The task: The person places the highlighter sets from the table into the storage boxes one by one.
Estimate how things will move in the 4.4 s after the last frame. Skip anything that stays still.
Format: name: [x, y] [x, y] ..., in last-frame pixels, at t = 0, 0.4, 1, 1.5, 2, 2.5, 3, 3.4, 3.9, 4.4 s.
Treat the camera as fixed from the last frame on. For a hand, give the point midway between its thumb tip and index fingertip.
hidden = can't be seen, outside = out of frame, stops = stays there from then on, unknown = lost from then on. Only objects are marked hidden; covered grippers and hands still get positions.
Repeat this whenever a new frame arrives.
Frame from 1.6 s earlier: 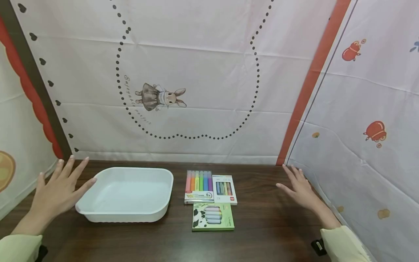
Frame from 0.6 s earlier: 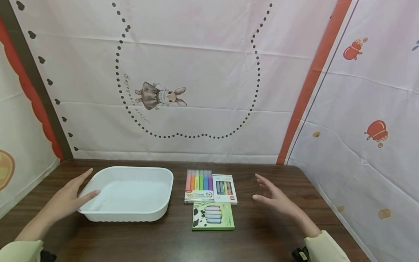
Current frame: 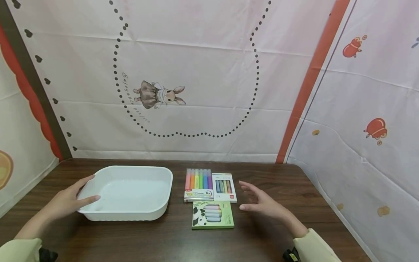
right hand: [238, 194] [232, 199] [227, 204] [225, 208] [224, 209] [223, 211] [222, 217] stops

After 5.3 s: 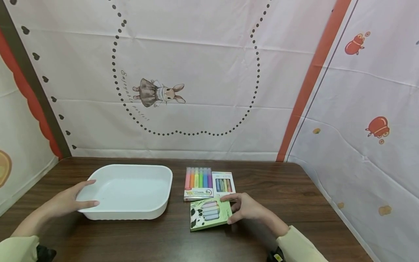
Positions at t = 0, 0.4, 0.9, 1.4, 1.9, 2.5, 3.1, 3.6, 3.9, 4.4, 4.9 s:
green panda highlighter box: [211, 213] [212, 212] [214, 210] [210, 205] [203, 201] [193, 192] [181, 186] [174, 183] [170, 182] [164, 178] [157, 178]
right hand: [221, 213] [223, 212] [225, 208] [222, 204] [216, 200] [206, 192] [194, 185] [188, 182] [185, 181] [176, 177] [169, 177]

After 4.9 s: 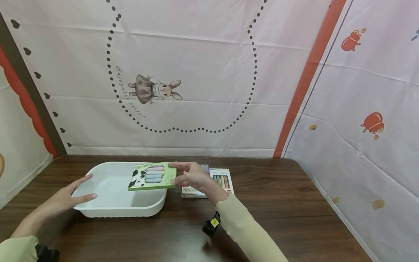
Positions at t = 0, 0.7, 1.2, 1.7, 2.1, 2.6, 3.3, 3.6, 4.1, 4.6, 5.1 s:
green panda highlighter box: [154, 175] [150, 175] [145, 176] [144, 177] [145, 178] [144, 179] [142, 179] [138, 190] stops
right hand: [167, 175] [161, 175] [156, 175] [152, 175] [152, 176] [149, 176] [150, 174] [152, 174] [149, 172] [151, 171] [158, 170]

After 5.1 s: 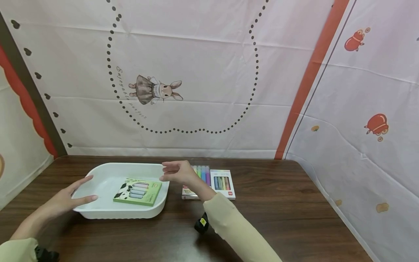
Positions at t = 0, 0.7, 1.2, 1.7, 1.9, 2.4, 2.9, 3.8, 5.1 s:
right hand: [158, 171] [169, 172] [181, 171] [188, 169] [191, 168] [198, 166] [207, 166] [221, 166] [229, 175]

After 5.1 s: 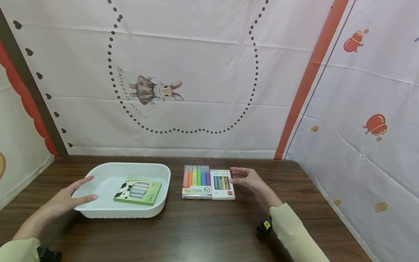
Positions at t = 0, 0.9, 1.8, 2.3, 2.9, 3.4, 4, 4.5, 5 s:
right hand: [229, 175] [225, 182] [224, 188] [225, 192] [226, 194] [227, 195] [228, 194] [227, 191] [228, 186]

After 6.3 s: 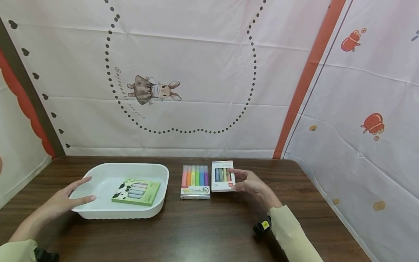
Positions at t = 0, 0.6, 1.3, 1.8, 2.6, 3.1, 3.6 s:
white highlighter box with window: [223, 176] [219, 173] [212, 170] [207, 169] [197, 167] [190, 167] [182, 168]
right hand: [228, 181] [224, 178] [218, 175] [212, 174] [203, 171] [195, 171] [188, 172]

